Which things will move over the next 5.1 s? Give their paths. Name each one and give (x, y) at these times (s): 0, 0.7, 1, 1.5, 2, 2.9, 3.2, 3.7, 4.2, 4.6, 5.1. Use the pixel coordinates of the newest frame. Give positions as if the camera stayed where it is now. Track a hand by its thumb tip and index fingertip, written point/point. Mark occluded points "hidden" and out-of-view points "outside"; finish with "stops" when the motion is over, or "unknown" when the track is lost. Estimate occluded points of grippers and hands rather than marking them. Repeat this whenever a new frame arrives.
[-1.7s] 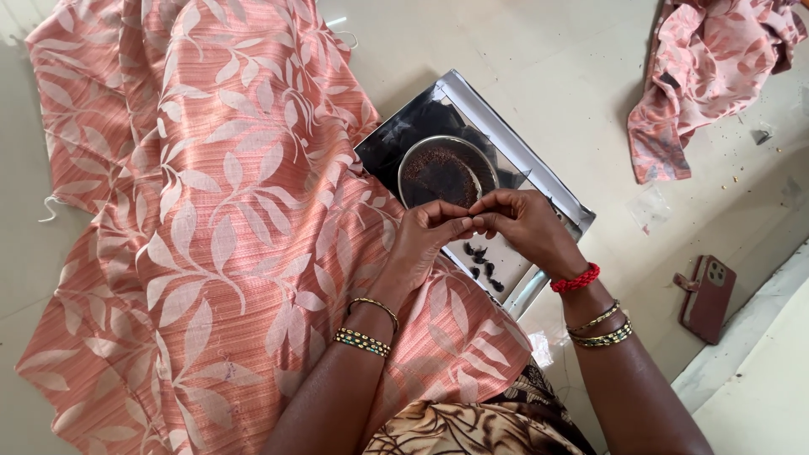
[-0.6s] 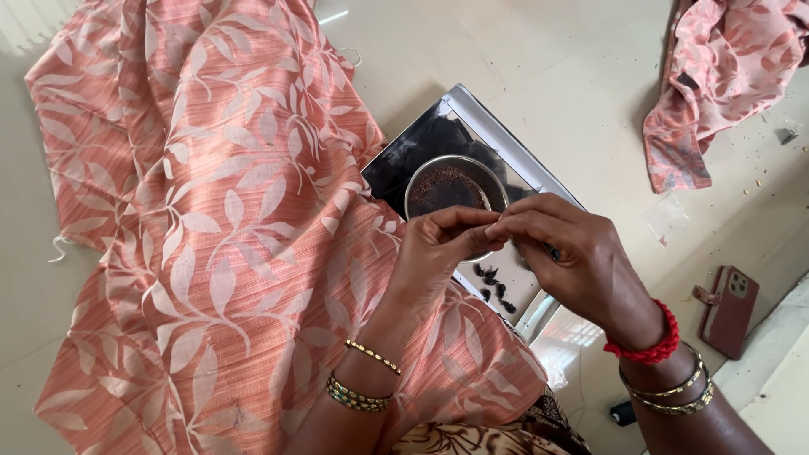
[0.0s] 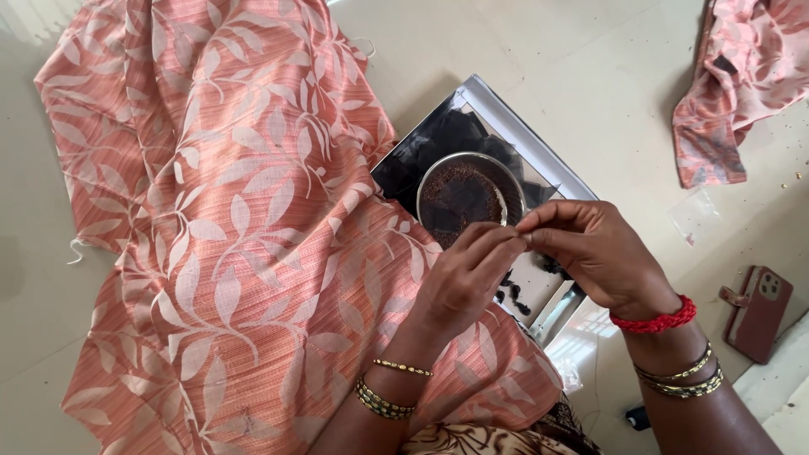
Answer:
small black mesh seed pouch: (521, 236) (516, 229) (581, 159) (483, 226) (473, 228) (465, 223) (465, 218) (474, 216) hidden hidden hidden
black mesh fabric wrapper: (464, 201) (464, 201) (464, 201) (464, 201) (464, 201) (464, 201) (464, 201) (464, 201) (464, 201) (464, 201) (457, 180)
left hand: (512, 258)/(522, 238) (507, 241)/(510, 227) (477, 208)/(481, 181) (467, 205)/(483, 203) (470, 239)/(468, 225) (456, 223)/(460, 214) (457, 218)/(463, 218) (465, 218)/(472, 209) (478, 213)/(474, 205) (447, 208)/(447, 201) (457, 210)/(454, 201)
right hand: (533, 233)/(525, 226) (527, 229)/(527, 209) (610, 150)/(635, 101) (490, 236)/(482, 221) (478, 229)/(476, 220) (474, 225)/(469, 213) (470, 222)/(466, 211) (476, 217)/(475, 206) (505, 260)/(499, 251) (509, 210)/(507, 205) (478, 188)/(487, 173)

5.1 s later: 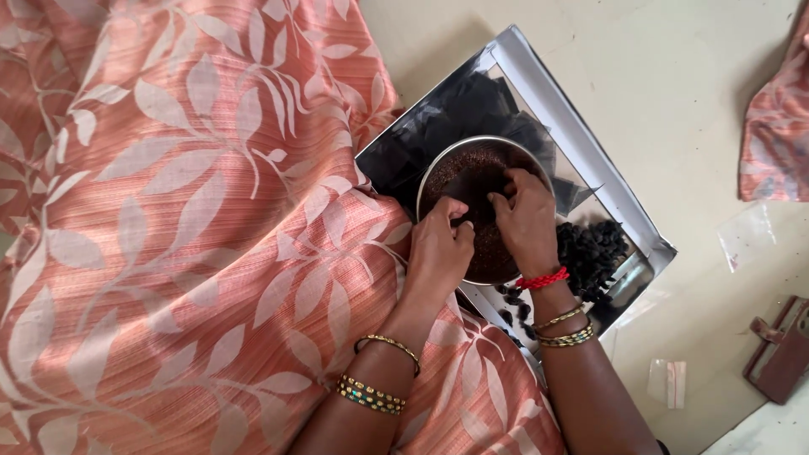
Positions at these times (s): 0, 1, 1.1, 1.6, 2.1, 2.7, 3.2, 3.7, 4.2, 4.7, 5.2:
black mesh fabric wrapper: (474, 193) (490, 204) (490, 208) (479, 210) (481, 220) stops
left hand: (468, 221)/(464, 208) (481, 194)/(477, 191) (480, 197)/(479, 199) (470, 212)/(484, 204) (474, 222)/(489, 214) (474, 219)/(487, 211) (478, 219)/(489, 214) (477, 220)/(491, 215) (481, 220)/(493, 217) (476, 217)/(486, 215) (477, 213)/(486, 214)
right hand: (494, 192)/(507, 173) (514, 234)/(516, 212) (500, 256)/(497, 237) (506, 252)/(501, 241) (509, 224)/(495, 213) (518, 235)/(511, 221) (501, 221)/(499, 211) (509, 221)/(506, 212) (496, 224)/(496, 213) (504, 218)/(503, 208) (509, 219)/(502, 210)

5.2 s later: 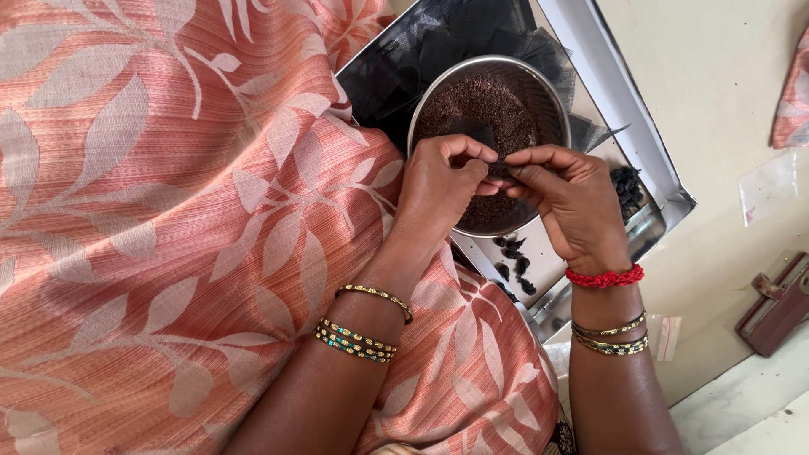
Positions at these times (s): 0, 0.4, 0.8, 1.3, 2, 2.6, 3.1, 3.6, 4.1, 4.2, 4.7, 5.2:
black mesh fabric wrapper: (498, 171) (499, 169) (501, 171) (498, 172) (493, 172) (502, 172) (502, 173) (510, 169) (514, 174) (517, 174) (518, 168) (523, 165)
left hand: (484, 158)/(493, 160) (484, 155)/(491, 160) (493, 168)/(496, 161) (488, 170)/(492, 163) (482, 161)/(485, 157) (494, 162)/(503, 157) (498, 164)/(495, 159) (503, 168)/(508, 157) (508, 173)/(510, 163) (513, 172)/(514, 162) (508, 165)/(514, 160) (511, 171)/(514, 158)
right hand: (521, 168)/(514, 157) (522, 170)/(512, 157) (515, 177)/(512, 160) (504, 171)/(502, 160) (496, 182)/(493, 165) (510, 173)/(505, 157) (499, 189)/(493, 154) (517, 175)/(515, 162) (523, 175)/(523, 157) (524, 171)/(525, 156) (527, 170)/(522, 159) (532, 165)/(537, 150)

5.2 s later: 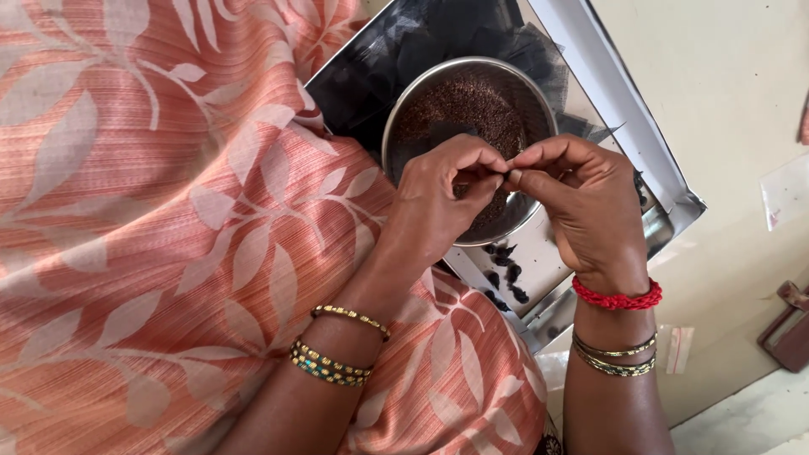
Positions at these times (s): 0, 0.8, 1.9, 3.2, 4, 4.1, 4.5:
black mesh fabric wrapper: (508, 174) (516, 172) (510, 176) (504, 179) (494, 252) hidden hidden
black mesh fabric wrapper: (450, 133) (450, 133) (450, 133) (450, 133) (450, 133) (450, 133) (465, 151)
left hand: (497, 180)/(498, 167) (505, 173)/(506, 167) (498, 178)/(504, 166) (500, 178)/(503, 174) (472, 155)/(477, 158) (471, 157)/(475, 161) (432, 128)/(441, 117)
right hand: (517, 174)/(523, 160) (525, 176)/(564, 124) (516, 173)/(553, 120) (508, 179)/(545, 122) (507, 266)/(500, 250) (551, 212)/(548, 198) (514, 113)/(520, 93)

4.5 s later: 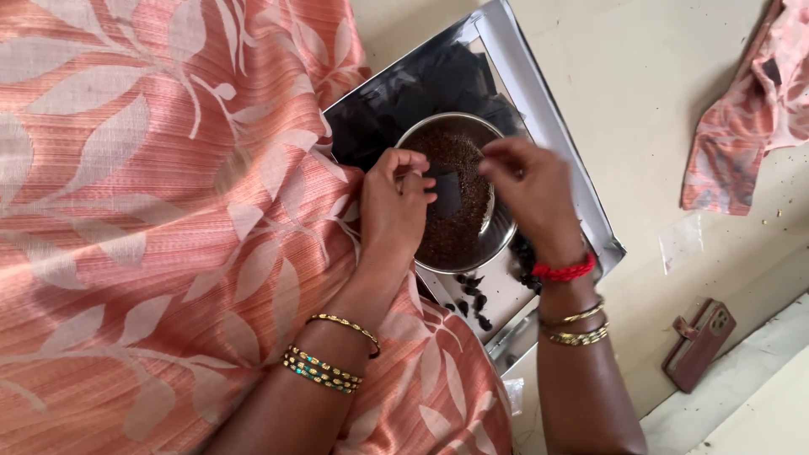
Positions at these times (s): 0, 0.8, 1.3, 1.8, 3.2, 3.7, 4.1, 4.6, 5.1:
left hand: (417, 171)/(425, 162) (445, 184)/(449, 172) (438, 176)/(447, 174) (431, 180)/(440, 176) (433, 186)/(449, 179) (430, 190)/(446, 183) (438, 191)/(450, 186) stops
right hand: (488, 163)/(493, 147) (463, 196)/(463, 187) (457, 208)/(455, 194) (472, 205)/(469, 193) (454, 230)/(453, 214) (470, 218)/(464, 209) (463, 197)/(458, 185) (467, 200)/(469, 183) (461, 199)/(462, 193)

